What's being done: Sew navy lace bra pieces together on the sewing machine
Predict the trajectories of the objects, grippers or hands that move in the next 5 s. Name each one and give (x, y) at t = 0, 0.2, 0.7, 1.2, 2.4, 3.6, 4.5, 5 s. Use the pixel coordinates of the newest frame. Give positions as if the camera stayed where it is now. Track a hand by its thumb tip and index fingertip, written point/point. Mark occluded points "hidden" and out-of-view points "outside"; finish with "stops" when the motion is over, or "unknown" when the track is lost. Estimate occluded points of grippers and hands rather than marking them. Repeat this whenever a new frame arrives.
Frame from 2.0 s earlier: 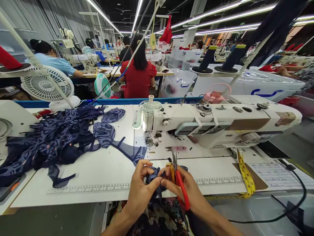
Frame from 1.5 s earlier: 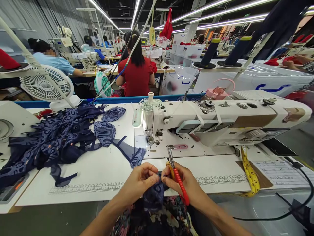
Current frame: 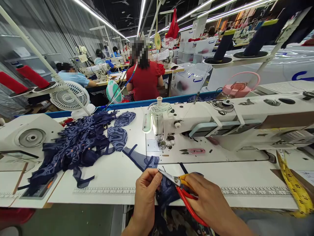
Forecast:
red and yellow handled scissors: (182, 186) (182, 186) (183, 188) (184, 188) (191, 186) (212, 202) (214, 206) (215, 208)
navy lace bra band: (162, 181) (163, 182) (163, 183) (163, 183) (169, 185) (164, 188) stops
left hand: (161, 172)/(161, 174) (162, 173)/(161, 175) (163, 174)/(163, 177) (162, 173)/(163, 175) (174, 178)/(173, 180) (174, 196)/(173, 197) (176, 196)/(177, 201) (177, 196)/(178, 202)
right hand: (187, 187)/(189, 191) (188, 189)/(190, 194) (189, 191)/(189, 194) (188, 191)/(189, 197) (174, 188)/(183, 188) (208, 204)/(215, 205) (208, 219)/(230, 214) (210, 221)/(231, 226)

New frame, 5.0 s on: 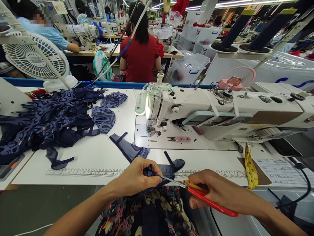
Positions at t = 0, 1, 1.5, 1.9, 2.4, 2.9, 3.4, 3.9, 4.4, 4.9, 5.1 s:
red and yellow handled scissors: (193, 187) (221, 154) (228, 160) stops
navy lace bra band: (152, 172) (148, 169) (156, 153) (161, 150) (163, 140) (170, 134) (172, 133) (163, 143) (163, 142) stops
navy lace bra cup: (104, 119) (104, 119) (104, 119) (104, 119) (104, 119) (104, 119) (104, 119) (104, 119) (104, 119) (105, 115) (99, 114)
left hand: (162, 178)/(162, 183) (142, 149)/(142, 157) (138, 155)/(138, 142) (119, 153)/(126, 153) (135, 150)/(135, 148) (147, 143)/(151, 137) (145, 140)/(151, 134) (145, 141)/(150, 137) (144, 142)/(149, 137) (114, 120)/(106, 116) (107, 112)/(104, 108)
right hand: (189, 199)/(206, 202) (223, 153)/(220, 151) (166, 157)/(162, 159) (175, 152)/(171, 146) (167, 147)/(162, 140) (155, 148)/(152, 148) (156, 144)/(153, 145) (156, 124)/(158, 126) (166, 122)/(167, 127) (169, 146)/(166, 143) (152, 151)/(149, 152)

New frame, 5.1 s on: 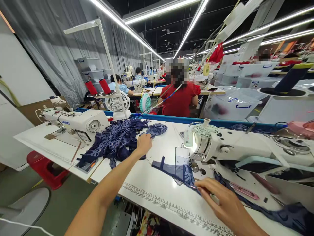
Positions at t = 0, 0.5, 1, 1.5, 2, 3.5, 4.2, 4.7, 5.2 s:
navy lace bra band: (213, 180) (220, 179) (220, 179) (220, 179) (229, 179) (236, 189) (235, 189) (217, 189) (217, 190)
navy lace bra cup: (145, 139) (150, 138) (158, 138) (174, 190) (178, 180) (175, 181) (176, 176) stops
navy lace bra cup: (157, 129) (151, 129) (141, 130) (145, 167) stops
left hand: (153, 139)/(151, 135) (152, 133)/(154, 131) (143, 122)/(143, 120) (184, 181)/(191, 175) (190, 165)/(187, 167) (191, 180)/(195, 175) (192, 173)/(195, 170) (190, 171)/(194, 169) (190, 173)/(194, 169)
right hand: (201, 189)/(196, 189) (155, 136)/(150, 128) (160, 141)/(156, 133) (188, 181)/(194, 191) (199, 189)/(196, 184) (197, 181)/(191, 171) (204, 176)/(203, 180) (215, 171)/(209, 171) (215, 171)/(208, 168)

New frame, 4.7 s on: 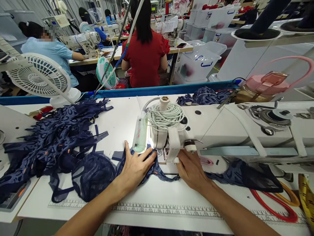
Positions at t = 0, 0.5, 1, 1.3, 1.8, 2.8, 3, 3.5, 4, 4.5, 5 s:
navy lace bra band: (178, 177) (178, 179) (195, 172) (194, 172) (195, 172) (198, 174) (199, 174) (206, 178) (175, 187) (170, 193) (162, 186)
navy lace bra cup: (138, 167) (138, 166) (138, 163) (138, 164) (140, 162) (143, 161) (143, 160) (141, 156) (138, 152) (146, 152) (145, 151)
navy lace bra cup: (94, 175) (94, 175) (94, 175) (94, 175) (94, 175) (94, 175) (94, 175) (107, 171) (107, 168) (116, 164) (115, 165)
left hand: (153, 160)/(157, 154) (152, 163)/(158, 155) (154, 183)/(155, 172) (149, 169)/(154, 166) (153, 171)/(156, 168) (154, 165)/(158, 162) (154, 165)/(158, 162) (151, 160)/(157, 155) (141, 163)/(150, 163) (145, 162)/(156, 162) (147, 160)/(156, 158)
right hand: (177, 156)/(171, 157) (176, 158)/(170, 156) (162, 181)/(162, 178) (162, 188)/(161, 181) (164, 187)/(159, 179) (162, 185)/(158, 172) (162, 184)/(158, 171) (167, 171)/(166, 159) (183, 232)/(168, 215) (171, 180)/(155, 180) (174, 178)/(154, 173)

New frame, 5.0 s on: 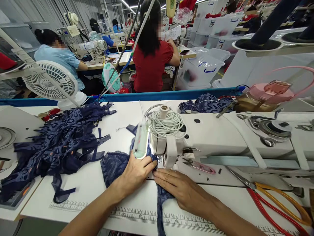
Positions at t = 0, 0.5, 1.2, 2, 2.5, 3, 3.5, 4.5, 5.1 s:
navy lace bra band: (162, 193) (161, 195) (158, 197) (157, 197) (156, 193) (151, 186) (148, 191) (136, 216) (131, 205)
navy lace bra cup: (116, 168) (117, 169) (118, 171) (116, 171) (116, 169) (116, 165) (120, 166) (124, 166) (125, 161)
left hand: (147, 165)/(157, 164) (147, 169)/(155, 171) (149, 172)/(156, 171) (150, 173)/(158, 170) (150, 168)/(159, 165) (143, 163)/(151, 159) (150, 166)/(156, 166) (149, 166)/(154, 166) (151, 165)/(158, 164)
right hand: (174, 186)/(154, 179) (174, 185)/(157, 184) (174, 189)/(156, 186) (173, 191)/(155, 186) (177, 190)/(156, 181) (178, 181)/(156, 170) (176, 185)/(156, 177) (169, 184)/(156, 175) (167, 184)/(156, 172)

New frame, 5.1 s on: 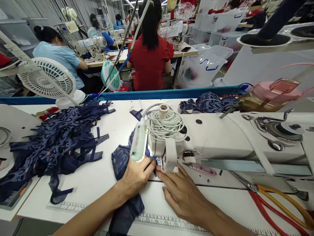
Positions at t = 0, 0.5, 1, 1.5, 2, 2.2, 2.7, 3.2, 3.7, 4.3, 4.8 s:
navy lace bra band: (129, 207) (131, 205) (137, 161) (119, 156) stops
navy lace bra cup: (123, 161) (121, 157) (122, 144) hidden hidden hidden hidden hidden hidden hidden hidden
left hand: (150, 166)/(156, 164) (143, 164)/(145, 169) (137, 162)/(140, 154) (145, 160)/(149, 157) (148, 161)/(149, 161) (148, 162)/(149, 164) (151, 161)/(154, 159) (150, 164)/(156, 165) (148, 166)/(156, 165) (149, 160)/(152, 163) (151, 160)/(153, 165)
right hand: (166, 185)/(155, 173) (164, 164)/(159, 165) (158, 161)/(156, 166) (159, 161)/(159, 168) (160, 162)/(158, 164) (161, 161)/(161, 168) (161, 161)/(159, 164) (159, 178)/(156, 168) (163, 178)/(157, 173) (158, 177)/(154, 163) (161, 175)/(156, 168)

